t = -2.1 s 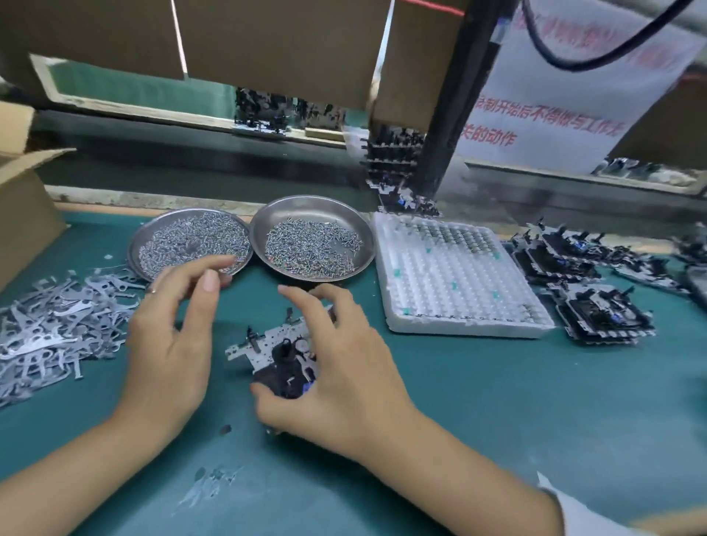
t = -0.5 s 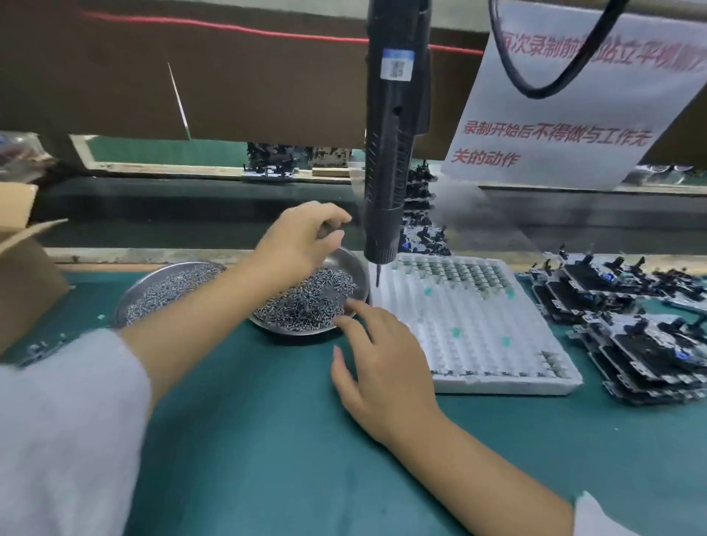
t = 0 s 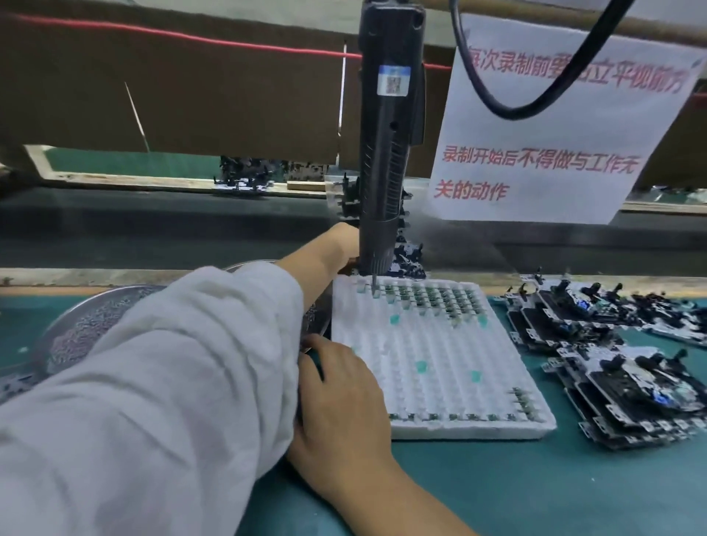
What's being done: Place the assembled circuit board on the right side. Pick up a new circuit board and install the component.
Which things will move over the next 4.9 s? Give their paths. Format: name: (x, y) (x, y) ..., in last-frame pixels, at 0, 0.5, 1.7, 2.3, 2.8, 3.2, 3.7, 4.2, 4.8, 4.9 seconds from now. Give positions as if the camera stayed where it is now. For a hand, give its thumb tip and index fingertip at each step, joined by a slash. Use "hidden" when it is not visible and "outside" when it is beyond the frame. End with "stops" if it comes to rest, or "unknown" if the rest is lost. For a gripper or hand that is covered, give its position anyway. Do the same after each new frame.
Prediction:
black and silver mechanism board: (347, 227) (299, 187) (201, 454) (178, 468) (172, 476) stops
flat silver metal lever: hidden hidden hidden hidden hidden (187, 466) (205, 461) (189, 477) stops

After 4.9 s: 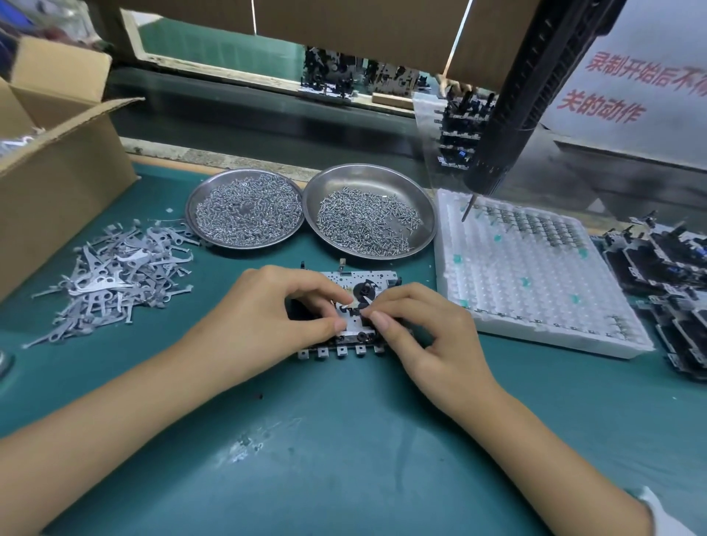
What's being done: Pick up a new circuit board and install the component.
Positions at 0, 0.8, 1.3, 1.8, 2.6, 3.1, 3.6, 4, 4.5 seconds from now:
left hand: (350, 325)/(360, 303) (266, 217)/(268, 213) (258, 204)/(257, 194) (313, 231)/(312, 212) (369, 271)/(362, 244) (377, 275)/(362, 232) (385, 298)/(393, 265) (355, 270)/(356, 256) (358, 271)/(359, 256)
right hand: (373, 314)/(364, 317) (383, 297)/(375, 307) (387, 293)/(373, 287) (367, 239)/(375, 221) (373, 269)/(365, 267) (368, 274)/(360, 272) (374, 295)/(366, 278) (576, 241)/(555, 224) (575, 240)/(550, 246)

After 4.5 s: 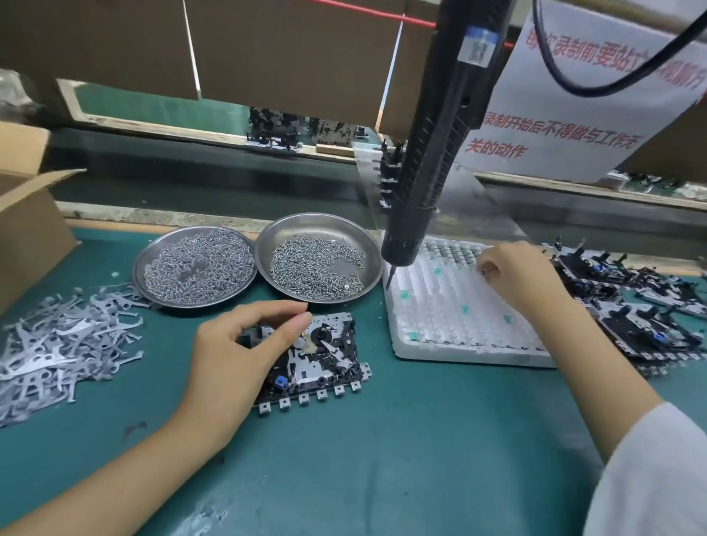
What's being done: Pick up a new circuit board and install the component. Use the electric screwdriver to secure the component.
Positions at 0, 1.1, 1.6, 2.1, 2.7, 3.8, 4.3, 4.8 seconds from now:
black electric screwdriver: (445, 116) (445, 116) (445, 116) (445, 116) (445, 116) (445, 116) (406, 140) (373, 197)
small green and silver component: hidden (323, 327) (326, 326) (319, 338) (305, 370) (310, 374) (310, 373) (305, 378)
left hand: (310, 321)/(310, 306) (321, 330)/(322, 304) (334, 334)/(329, 315) (332, 339)/(318, 313) (277, 316)/(291, 313) (321, 388)/(319, 365) (319, 387)/(323, 364) (316, 385)/(317, 366)
right hand: (500, 267)/(481, 273) (333, 340)/(324, 322) (333, 335)/(326, 316) (325, 344)/(316, 328) (311, 380)/(303, 372) (400, 255)/(432, 221) (346, 186)/(375, 165) (311, 246)/(345, 244)

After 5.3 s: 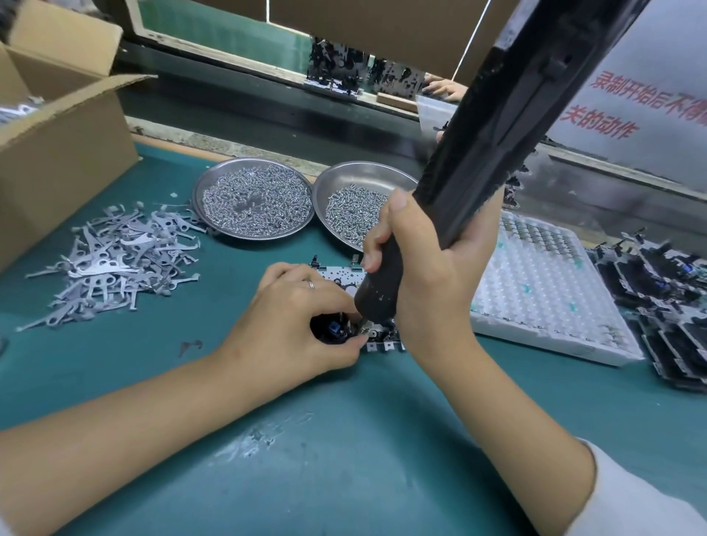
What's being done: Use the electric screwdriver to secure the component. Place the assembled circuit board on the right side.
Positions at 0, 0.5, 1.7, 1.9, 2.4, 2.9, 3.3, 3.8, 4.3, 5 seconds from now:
black electric screwdriver: (488, 138) (501, 135) (495, 139) (495, 139) (493, 135) (577, 65) stops
black and silver mechanism board: (351, 311) (351, 311) (351, 311) (351, 311) (351, 311) (351, 311) (353, 340) (452, 409) (581, 401) outside
left hand: (374, 340)/(364, 326) (373, 336)/(368, 320) (368, 338)/(367, 317) (369, 338)/(366, 317) (369, 339)/(373, 317) (332, 247)/(343, 235) (307, 234)/(329, 227) (308, 242)/(326, 233) (352, 283)/(365, 275) (359, 284)/(367, 277)
right hand: (389, 194)/(432, 189) (401, 186)/(445, 183) (398, 192)/(439, 188) (398, 193)/(438, 187) (407, 188)/(444, 185) (437, 257)/(446, 242) (307, 385)/(320, 348) (398, 465)/(441, 408) (509, 417)/(539, 312) (638, 273)/(676, 232)

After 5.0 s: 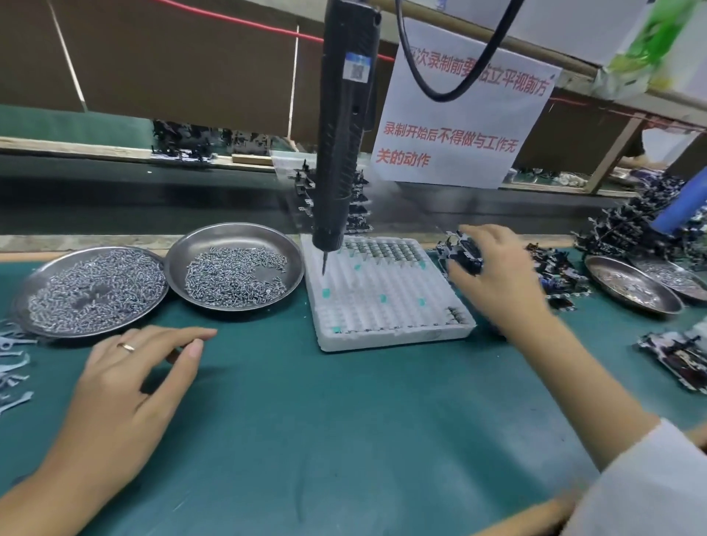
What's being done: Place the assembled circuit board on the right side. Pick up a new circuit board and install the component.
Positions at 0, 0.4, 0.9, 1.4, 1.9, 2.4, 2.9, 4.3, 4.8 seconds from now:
black and silver mechanism board: (536, 285) (484, 294) stops
black and silver mechanism board: (329, 180) (329, 180) (339, 178) (322, 157) (244, 271) (192, 391) (191, 386) stops
left hand: (202, 347)/(220, 336) (206, 253)/(219, 238) (321, 201)/(317, 182) (309, 159)/(309, 145) (195, 310)/(197, 286) (94, 360)/(80, 361) (3, 331)/(24, 317) (205, 396)/(204, 380) (199, 399)/(206, 369)
right hand: (449, 264)/(463, 227) (305, 291)/(314, 255) (295, 298)/(299, 244) (307, 296)/(326, 237) (341, 282)/(335, 264) (216, 427)/(204, 383) (219, 415)/(206, 369) (220, 399)/(212, 379) (234, 388)/(214, 383)

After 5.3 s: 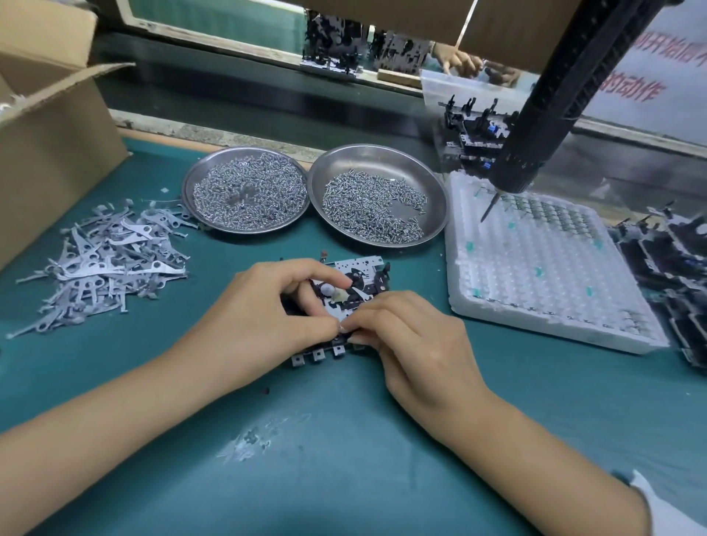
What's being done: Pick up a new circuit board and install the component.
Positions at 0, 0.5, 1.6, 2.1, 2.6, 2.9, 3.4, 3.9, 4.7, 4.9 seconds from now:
left hand: (338, 328)/(356, 289) (337, 325)/(360, 274) (343, 327)/(349, 280) (344, 322)/(353, 285) (326, 254)/(329, 248) (268, 211)/(261, 181) (241, 188)/(251, 182) (253, 178)/(268, 170) (348, 233)/(335, 186) (353, 238)/(342, 172)
right hand: (363, 317)/(350, 315) (366, 319)/(362, 321) (360, 323)/(356, 315) (364, 306)/(357, 305) (382, 283)/(372, 284) (392, 284)/(374, 280) (395, 276)/(377, 274) (379, 229)/(389, 220) (368, 232)/(368, 223) (360, 240)/(346, 234)

